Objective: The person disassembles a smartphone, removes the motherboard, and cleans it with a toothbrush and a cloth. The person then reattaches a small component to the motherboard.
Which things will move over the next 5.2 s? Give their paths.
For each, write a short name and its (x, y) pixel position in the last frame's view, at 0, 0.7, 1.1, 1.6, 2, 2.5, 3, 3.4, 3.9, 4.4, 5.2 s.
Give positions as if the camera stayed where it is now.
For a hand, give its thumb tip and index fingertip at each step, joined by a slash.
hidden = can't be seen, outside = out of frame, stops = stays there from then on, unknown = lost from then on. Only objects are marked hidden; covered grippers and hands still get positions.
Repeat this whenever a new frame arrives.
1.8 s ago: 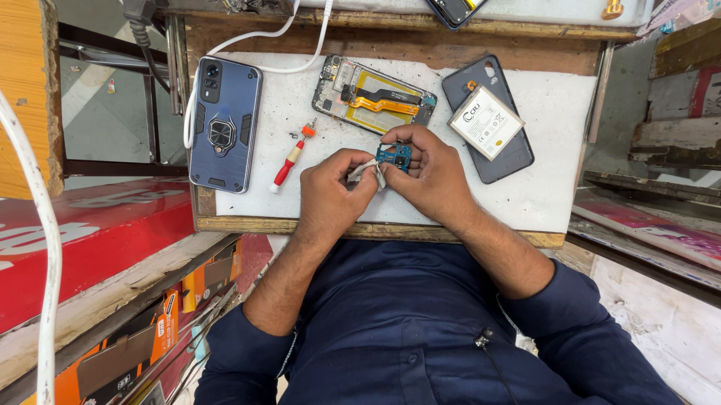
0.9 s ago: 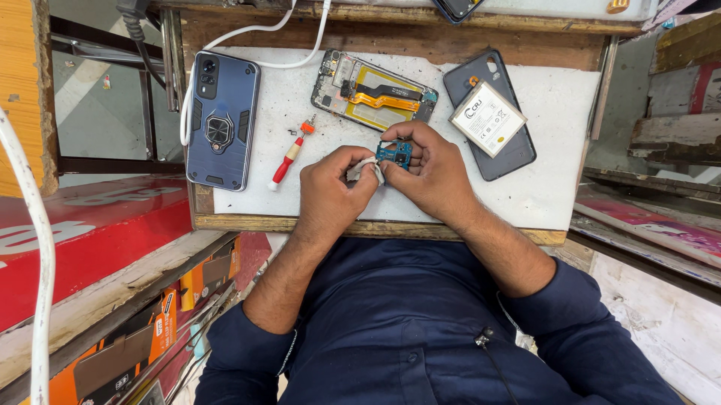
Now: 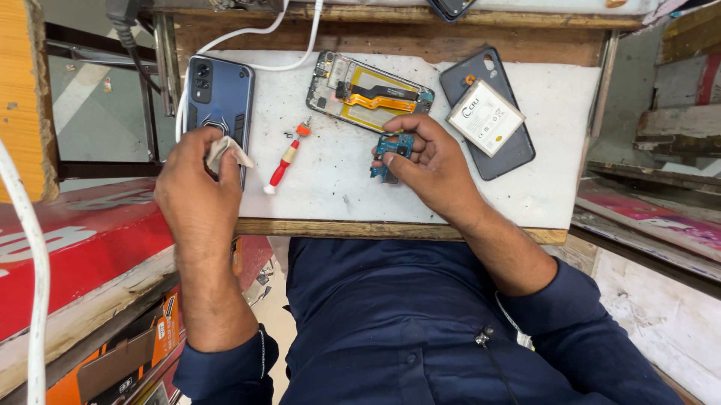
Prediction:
blue phone motherboard: (392, 151) (389, 158) (387, 165) (390, 180) stops
small off-white cleaning cloth: (228, 153) (226, 146) (226, 146) (226, 146) (229, 146) (296, 155) (360, 163) (358, 164) (351, 148) (367, 150) (361, 157)
small black camera module: (341, 90) (340, 86) (332, 125) (375, 160) stops
left hand: (234, 150)/(216, 129) (343, 99)/(336, 74) (342, 133)/(335, 114) (345, 150)/(345, 132) (207, 151)/(189, 127) (317, 171)/(304, 180) (375, 165)/(367, 154) (372, 164)/(370, 151) (359, 153)/(357, 145) (372, 155)/(374, 145) (361, 161)/(360, 152)
right hand: (388, 158)/(388, 130) (401, 142)/(391, 116) (398, 147)/(384, 133) (386, 162)/(381, 160) (388, 157)/(384, 158) (390, 156)/(386, 155) (385, 158)/(379, 154) stops

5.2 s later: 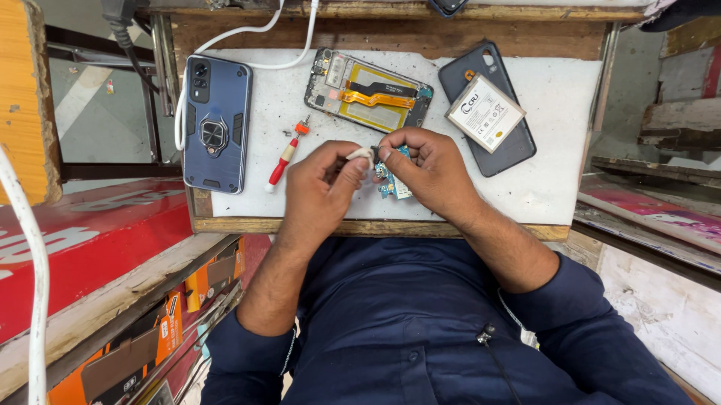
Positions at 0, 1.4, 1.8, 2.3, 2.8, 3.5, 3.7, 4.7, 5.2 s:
blue phone motherboard: (393, 180) (393, 180) (396, 179) (395, 192) (380, 173) (377, 179) (378, 179) (374, 168) (377, 163)
small off-white cleaning cloth: (360, 155) (223, 109) (230, 114) (239, 120) stops
small black camera module: (375, 154) (374, 156) (380, 154) (374, 170) (356, 164) hidden hidden (375, 159) (381, 152)
left hand: (362, 159)/(360, 151) (228, 110)/(221, 98) (267, 128)/(258, 125) (360, 180)/(363, 152) (351, 165)/(350, 156) (360, 158)/(357, 144) (364, 166)/(360, 150) (368, 163)/(368, 148) (365, 166)/(370, 144)
right hand: (384, 155)/(378, 152) (384, 155)/(378, 155) (392, 152)/(384, 153) (385, 163)/(376, 166) (388, 164)/(367, 141) (390, 166)/(368, 130) (390, 166)/(369, 131) (385, 164)/(382, 156) (394, 155)/(392, 145)

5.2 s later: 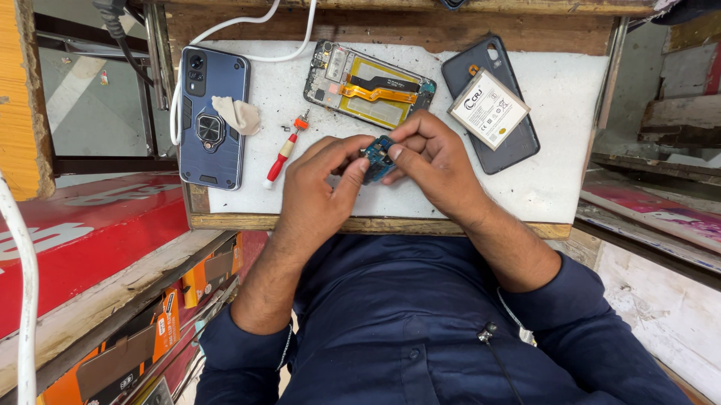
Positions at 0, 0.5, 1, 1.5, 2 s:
blue phone motherboard: (377, 159) (366, 155) (366, 159) (363, 160) (371, 152)
right hand: (394, 150)/(392, 140) (390, 156)/(384, 132) (390, 163)/(387, 146) (385, 164)/(389, 146) (401, 147)/(401, 134)

